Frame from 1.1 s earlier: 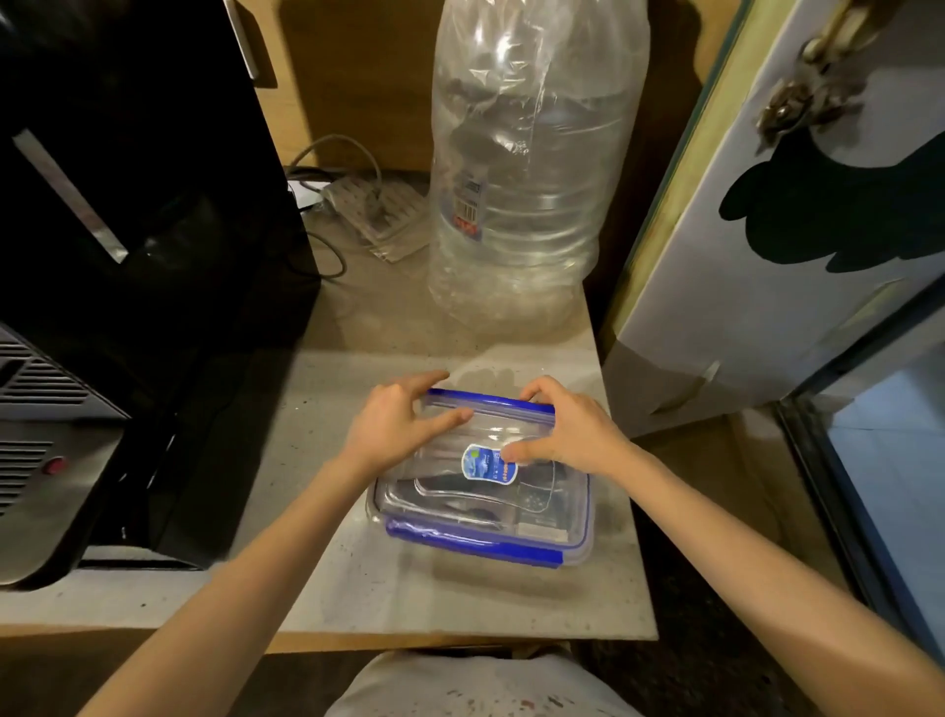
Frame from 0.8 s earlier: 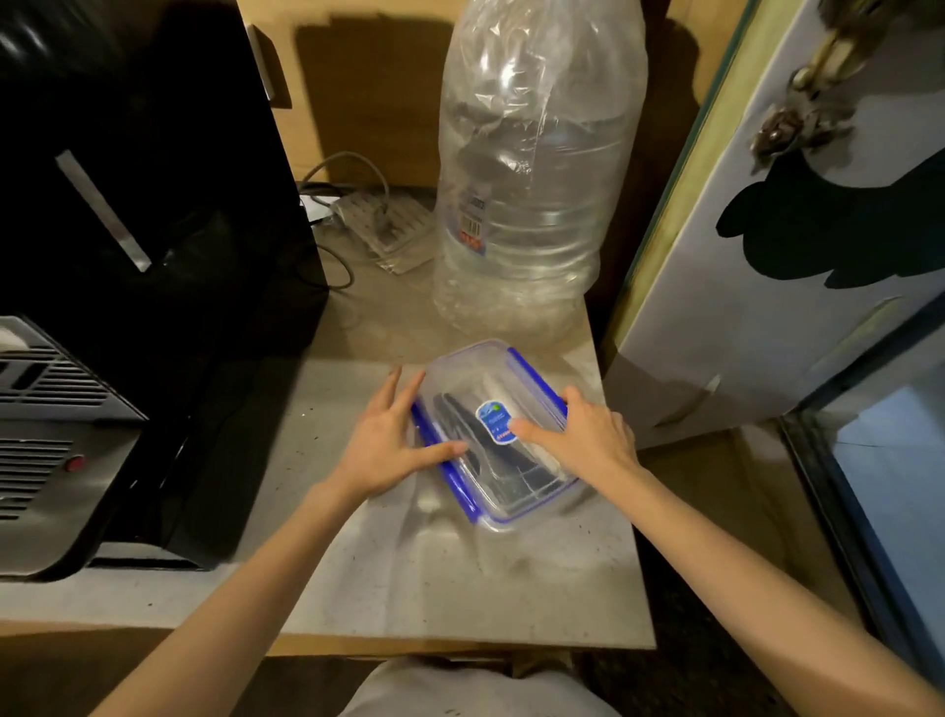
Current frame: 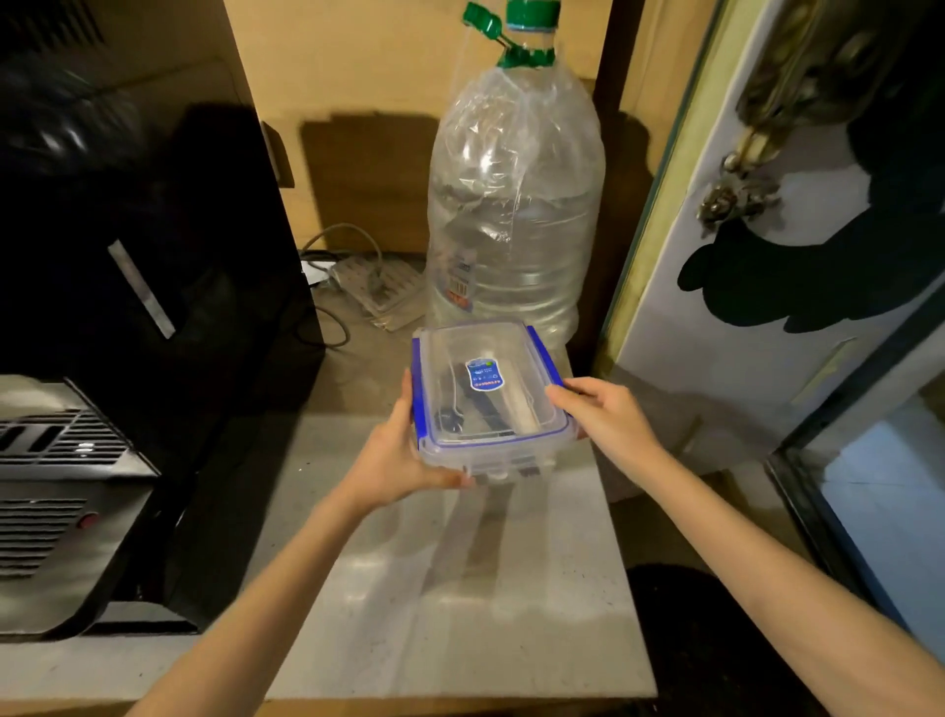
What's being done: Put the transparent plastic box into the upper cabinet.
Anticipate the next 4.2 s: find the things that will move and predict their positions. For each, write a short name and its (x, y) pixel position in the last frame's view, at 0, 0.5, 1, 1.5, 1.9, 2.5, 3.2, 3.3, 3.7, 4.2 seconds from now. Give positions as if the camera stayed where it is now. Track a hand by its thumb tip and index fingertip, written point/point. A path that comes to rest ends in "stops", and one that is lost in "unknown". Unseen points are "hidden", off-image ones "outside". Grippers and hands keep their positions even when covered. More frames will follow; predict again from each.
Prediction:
transparent plastic box with blue-clipped lid: (487, 396) (517, 108) hidden hidden hidden outside outside outside outside hidden
left hand: (473, 485)/(416, 356) (472, 181)/(438, 50) outside unknown
right hand: (547, 390)/(548, 383) (575, 116)/(618, 20) unknown

